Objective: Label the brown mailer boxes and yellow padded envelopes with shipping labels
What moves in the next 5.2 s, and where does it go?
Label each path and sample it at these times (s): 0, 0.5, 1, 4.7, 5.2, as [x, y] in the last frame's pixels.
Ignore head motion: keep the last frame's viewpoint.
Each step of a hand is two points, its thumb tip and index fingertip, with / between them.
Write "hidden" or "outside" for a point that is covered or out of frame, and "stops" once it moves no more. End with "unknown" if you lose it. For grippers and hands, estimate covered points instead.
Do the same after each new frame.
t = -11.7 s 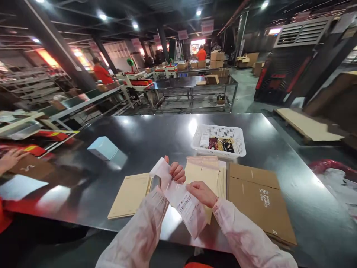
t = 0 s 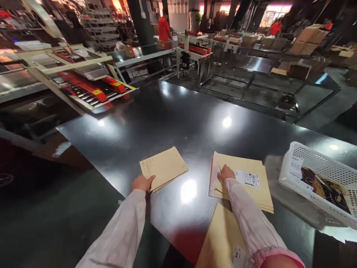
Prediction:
yellow padded envelope: [241, 179] [245, 212] [254, 249] [224, 254] hidden
yellow padded envelope: hidden [238, 177] [238, 177] [257, 213] [257, 258]
thin kraft paper envelope: hidden [164, 168] [164, 168] [169, 184] [200, 220]
white adhesive backing strips: hidden hidden hidden [141, 217] [166, 260]
right hand: [221, 171]/[225, 166] [220, 208]/[216, 202] [227, 244]/[221, 230] [234, 205]/[231, 195] [224, 234]/[223, 220]

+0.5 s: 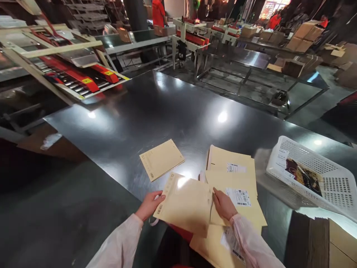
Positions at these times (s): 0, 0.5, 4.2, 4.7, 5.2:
yellow padded envelope: [235, 197] [242, 228] [216, 233] hidden hidden
yellow padded envelope: [230, 162] [230, 162] [246, 197] [244, 235] [245, 244]
thin kraft paper envelope: [162, 159] [162, 159] [166, 175] [195, 205] hidden
white adhesive backing strips: hidden hidden [140, 205] [165, 239] [170, 227]
right hand: [214, 195]/[210, 190] [219, 225]/[214, 214] [226, 192]/[224, 184] [216, 217]/[216, 206] [216, 224]/[215, 212]

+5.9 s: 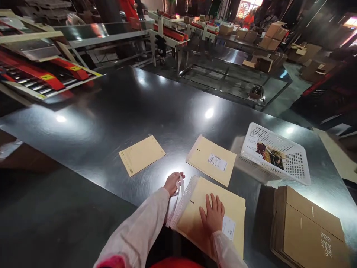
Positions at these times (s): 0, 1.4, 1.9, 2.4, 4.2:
yellow padded envelope: [211, 216] [212, 214] [205, 197] hidden hidden
yellow padded envelope: [212, 160] [212, 160] [216, 151] [224, 209] [214, 215]
thin kraft paper envelope: [142, 155] [142, 155] [145, 150] [165, 191] hidden
white adhesive backing strips: [180, 190] [136, 204] [132, 205] [128, 206] [132, 201]
left hand: [182, 174]/[182, 176] [159, 201]/[157, 206] [138, 159]/[135, 161] [150, 184]/[155, 177] [175, 189]/[169, 181]
right hand: [202, 207]/[206, 195] [204, 189]/[203, 190] [205, 146]/[207, 144] [206, 201]/[205, 194] [196, 218]/[196, 204]

